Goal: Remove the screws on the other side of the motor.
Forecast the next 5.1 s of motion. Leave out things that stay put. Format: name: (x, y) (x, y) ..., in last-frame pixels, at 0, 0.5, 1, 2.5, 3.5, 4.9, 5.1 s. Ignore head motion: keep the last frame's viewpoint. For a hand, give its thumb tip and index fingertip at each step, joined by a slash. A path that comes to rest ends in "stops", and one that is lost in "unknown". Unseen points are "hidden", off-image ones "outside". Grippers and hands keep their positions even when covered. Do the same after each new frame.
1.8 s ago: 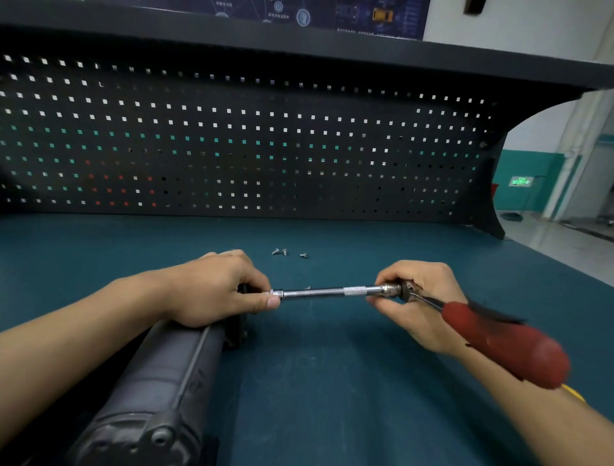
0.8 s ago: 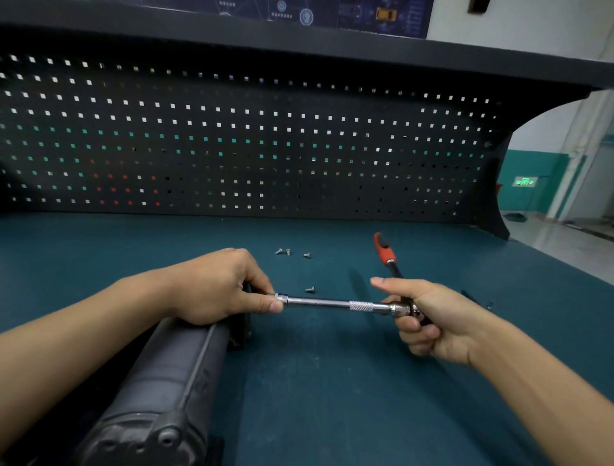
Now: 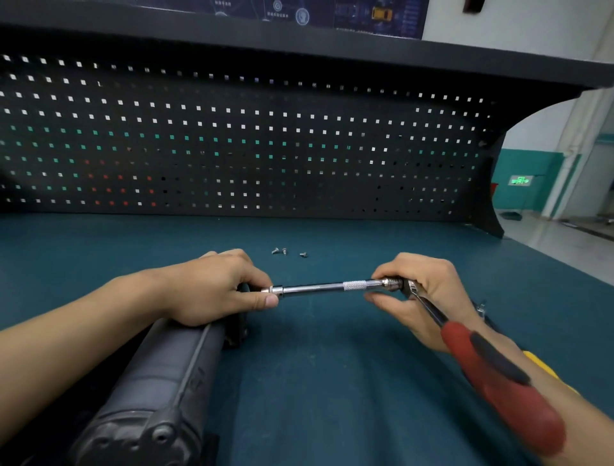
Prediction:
red-handled ratchet wrench with extension bar: (432, 309) (422, 257) (395, 270) (428, 268) (391, 261) (425, 280) (419, 246)
right hand: (367, 296)/(372, 287) (360, 317)/(373, 311) (369, 263)/(391, 290) (364, 286)/(376, 307) (376, 268)/(398, 302) (365, 308)/(372, 302) (359, 294)/(377, 309)

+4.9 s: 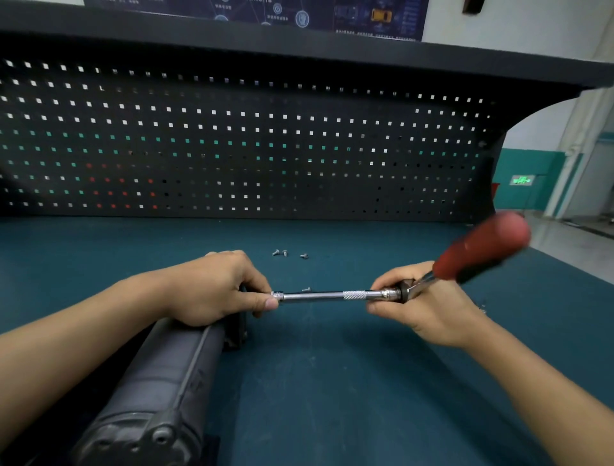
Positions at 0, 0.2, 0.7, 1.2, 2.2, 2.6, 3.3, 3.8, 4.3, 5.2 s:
red-handled ratchet wrench with extension bar: (425, 281) (418, 247) (391, 257) (427, 275) (431, 302) (422, 250) (405, 254) (424, 295) (426, 285) (394, 263)
right hand: (365, 309)/(372, 303) (359, 295)/(377, 310) (375, 258)/(385, 292) (358, 315)/(380, 304) (369, 306)/(378, 298) (361, 301)/(380, 318) (362, 294)/(381, 311) (362, 309)/(371, 299) (356, 309)/(367, 303) (365, 265)/(381, 302)

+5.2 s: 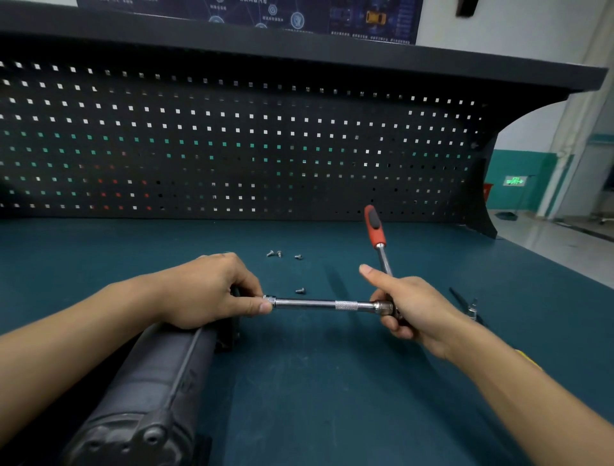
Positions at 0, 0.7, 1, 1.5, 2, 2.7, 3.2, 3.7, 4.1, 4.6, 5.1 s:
red-handled ratchet wrench with extension bar: (386, 263) (417, 300) (419, 297) (394, 251) (389, 253) (415, 278) (418, 298) (415, 272) (391, 253) (385, 271) (404, 256)
right hand: (357, 266)/(373, 302) (350, 305)/(363, 293) (346, 302)/(359, 298) (359, 262)/(361, 302) (365, 254)/(372, 293) (350, 302)/(366, 301) (349, 313)/(362, 299) (348, 306)/(363, 305) (361, 257)/(359, 302) (362, 266)/(387, 302) (352, 311)/(369, 303)

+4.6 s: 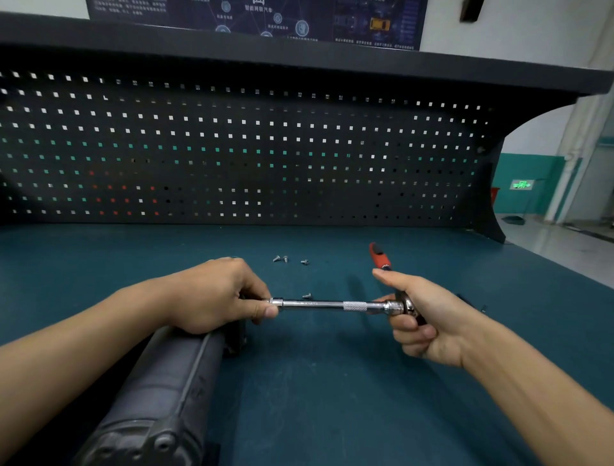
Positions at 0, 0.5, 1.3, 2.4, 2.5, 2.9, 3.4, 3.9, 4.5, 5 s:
red-handled ratchet wrench with extension bar: (393, 277) (413, 262) (417, 261) (424, 282) (423, 290) (426, 292) (393, 268) (415, 255) (428, 306) (399, 261)
right hand: (370, 272)/(396, 308) (361, 318)/(377, 309) (362, 284)/(376, 316) (361, 314)/(374, 305) (364, 307)/(373, 302) (357, 311)/(370, 307) (367, 267)/(376, 316) (362, 302)/(378, 312) (357, 312)/(368, 306) (364, 274)/(371, 311)

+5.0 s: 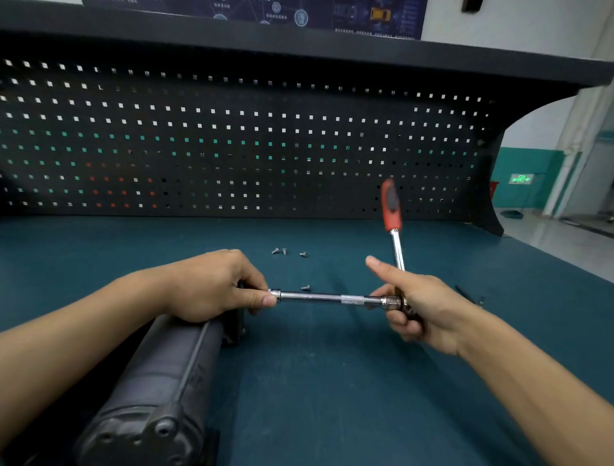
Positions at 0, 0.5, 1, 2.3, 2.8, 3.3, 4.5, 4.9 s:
red-handled ratchet wrench with extension bar: (398, 252) (404, 253) (419, 286) (404, 245) (428, 313) (421, 257) (415, 253) (420, 287)
left hand: (283, 303)/(259, 311) (278, 305)/(260, 305) (279, 299)/(274, 299) (277, 304)/(260, 305) (279, 297)/(260, 304) (279, 300)/(258, 308) (275, 311)/(259, 307) (241, 306)/(252, 307)
right hand: (363, 264)/(369, 302) (356, 295)/(376, 314) (354, 298)/(369, 292) (361, 281)/(378, 293) (353, 304)/(366, 281) (357, 276)/(374, 308) (362, 286)/(386, 297) (356, 289)/(369, 294)

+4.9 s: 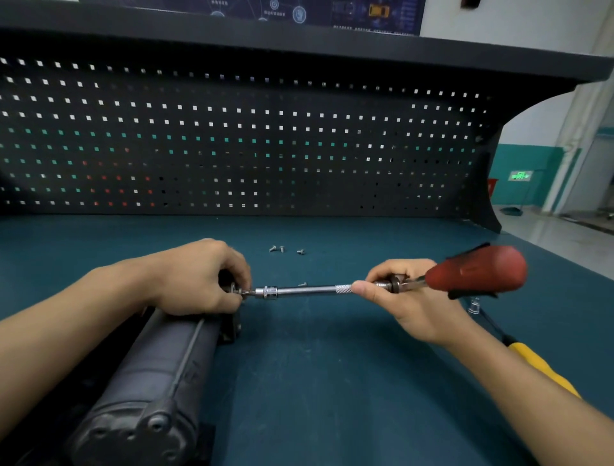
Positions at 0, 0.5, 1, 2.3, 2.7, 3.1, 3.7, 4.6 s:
red-handled ratchet wrench with extension bar: (415, 283) (422, 270) (456, 242) (364, 253) (362, 256) (364, 256) (359, 265) (380, 270)
small silver screw: (238, 291) (245, 291) (278, 275) hidden hidden hidden hidden hidden
left hand: (237, 303)/(248, 304) (244, 297)/(249, 297) (278, 278)/(277, 278) (277, 297)/(275, 302) (277, 303)/(276, 305) (274, 306)/(275, 304) (273, 302)/(274, 304) (276, 309)/(278, 300)
right hand: (352, 285)/(365, 291) (358, 279)/(367, 282) (405, 251)/(414, 275) (356, 261)/(362, 282) (355, 265)/(359, 286) (351, 262)/(373, 289) (354, 275)/(374, 289) (341, 286)/(361, 289)

